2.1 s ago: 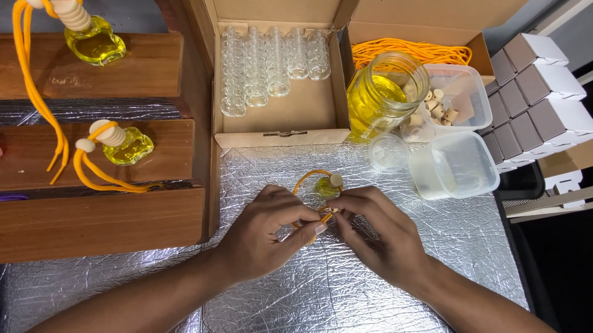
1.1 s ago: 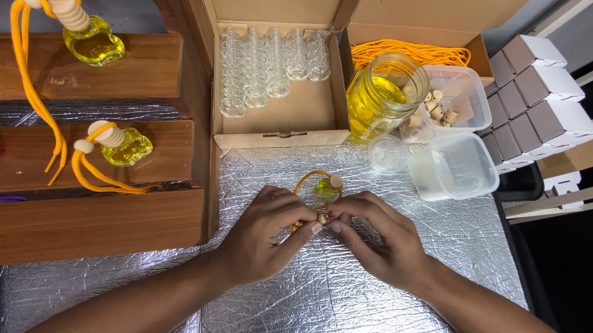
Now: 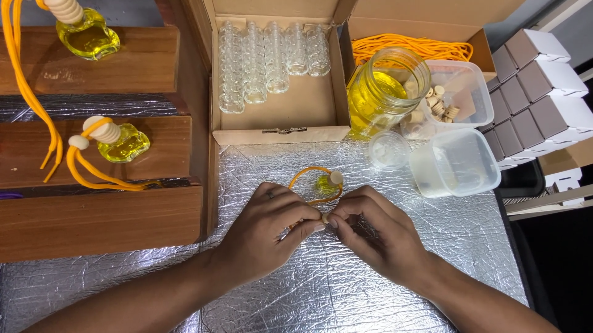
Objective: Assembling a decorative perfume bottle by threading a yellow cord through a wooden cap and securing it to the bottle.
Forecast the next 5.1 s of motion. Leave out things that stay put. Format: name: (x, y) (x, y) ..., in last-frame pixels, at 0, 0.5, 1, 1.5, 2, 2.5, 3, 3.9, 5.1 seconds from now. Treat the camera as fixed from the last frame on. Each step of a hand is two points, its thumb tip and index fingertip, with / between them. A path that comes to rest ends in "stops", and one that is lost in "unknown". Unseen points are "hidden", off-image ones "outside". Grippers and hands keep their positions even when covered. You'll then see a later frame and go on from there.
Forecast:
yellow-orange cord: (302, 215) (300, 209) (302, 215) (302, 215) (302, 215) (301, 220) (306, 217) (355, 212) (305, 237)
small wooden bead: (325, 218) (320, 208) (323, 215) (322, 216) (324, 215) (325, 218) (331, 215) (317, 202) (316, 190)
left hand: (323, 227)/(319, 221) (317, 219)/(314, 216) (321, 227)/(319, 222) (322, 229)/(320, 222) (320, 227)/(318, 224) (321, 232)/(326, 207) (323, 228)/(318, 220) (317, 217)/(318, 201) (310, 203)/(316, 188)
right hand: (333, 226)/(334, 217) (346, 216)/(335, 201) (332, 223)/(329, 209) (335, 224)/(327, 209) (338, 218)/(329, 207) (335, 219)/(333, 212) (336, 219)/(335, 215) (424, 222)/(422, 216) (330, 214)/(342, 178)

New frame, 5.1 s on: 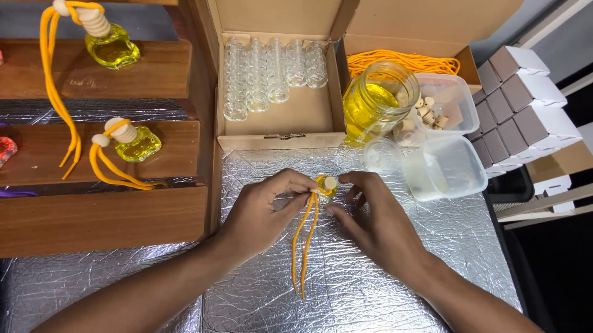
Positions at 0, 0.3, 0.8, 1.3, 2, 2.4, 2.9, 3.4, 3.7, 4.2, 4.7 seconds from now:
small yellow perfume bottle with wooden cap: (325, 185) (325, 191) (315, 186) (312, 185) (315, 193) (317, 197) (315, 201) stops
yellow-orange cord: (305, 236) (310, 244) (326, 245) (330, 245) (335, 249) (339, 255) (336, 256) (332, 262) (330, 259) (347, 258) (335, 257)
small wooden bead: (315, 191) (317, 201) (318, 204) (319, 196) (326, 197) (327, 204) (327, 202) (324, 210) (329, 207) (331, 205) (326, 206)
left hand: (310, 203)/(315, 190) (309, 208)/(317, 202) (315, 213)/(317, 205) (319, 207)/(319, 199) (313, 211)/(322, 181) (316, 215)/(324, 184) (320, 214)/(324, 176) (317, 216)/(329, 179) (319, 216)/(328, 177) stops
right hand: (328, 215)/(340, 180) (335, 189)/(327, 180) (339, 194)/(327, 180) (325, 223)/(322, 237) (332, 222)/(322, 234) (332, 209)/(335, 221) (332, 207)/(327, 217) (324, 225)/(325, 233) (332, 216)/(340, 221) (331, 212)/(333, 218) (331, 215)/(333, 223)

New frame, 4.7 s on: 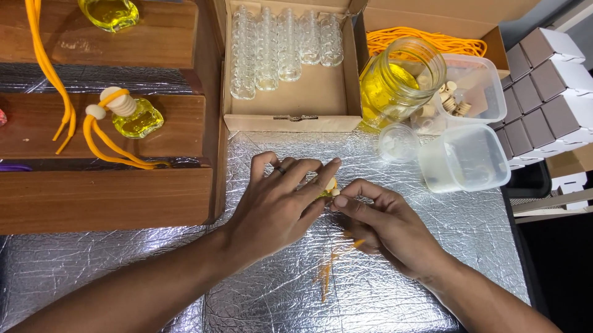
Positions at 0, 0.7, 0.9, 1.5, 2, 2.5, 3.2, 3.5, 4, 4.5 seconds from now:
small yellow perfume bottle with wooden cap: (328, 190) (326, 180) (335, 189) (335, 193) (332, 194) (328, 199) (329, 194) (329, 195) (340, 175) (340, 171)
yellow-orange cord: (343, 248) (322, 241) (316, 246) (297, 240) (282, 240) (267, 254) (265, 255) (260, 256) (297, 161) (273, 158)
small wooden bead: (335, 194) (326, 185) (333, 193) (328, 194) (324, 193) (320, 197) (321, 188) (322, 189) (333, 170) (335, 168)
left hand: (325, 204)/(336, 162) (305, 195)/(336, 157) (309, 201)/(337, 160) (324, 197)/(325, 203) (315, 194)/(318, 200) (313, 193)/(318, 194) (315, 199)/(318, 198) (315, 198)/(318, 200) (269, 174)/(303, 150) (318, 209)/(323, 172)
right hand: (340, 204)/(342, 212) (362, 193)/(354, 175) (338, 206)/(335, 177) (335, 204)/(327, 188) (337, 201)/(326, 185) (334, 214)/(326, 197) (334, 211)/(329, 193) (333, 210)/(328, 191) (346, 185)/(347, 166) (346, 186)/(344, 163)

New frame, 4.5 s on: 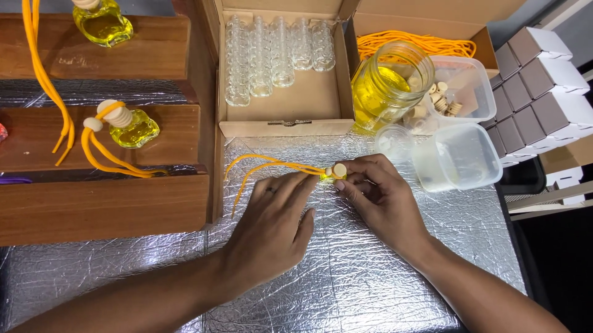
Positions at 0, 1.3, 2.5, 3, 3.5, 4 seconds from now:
small yellow perfume bottle with wooden cap: (335, 174) (316, 149) (319, 144) stops
yellow-orange cord: (269, 163) (255, 145) stops
small wooden bead: (329, 171) (308, 143) (310, 139) stops
left hand: (314, 212)/(318, 175) (323, 203)/(304, 150) (317, 199)/(304, 152) (318, 199)/(306, 153) (319, 199)/(301, 154) (318, 228)/(323, 219)
right hand: (340, 188)/(338, 166) (328, 188)/(329, 144) (329, 188)/(329, 145) (329, 186)/(331, 143) (332, 185)/(331, 144) (339, 192)/(332, 188)

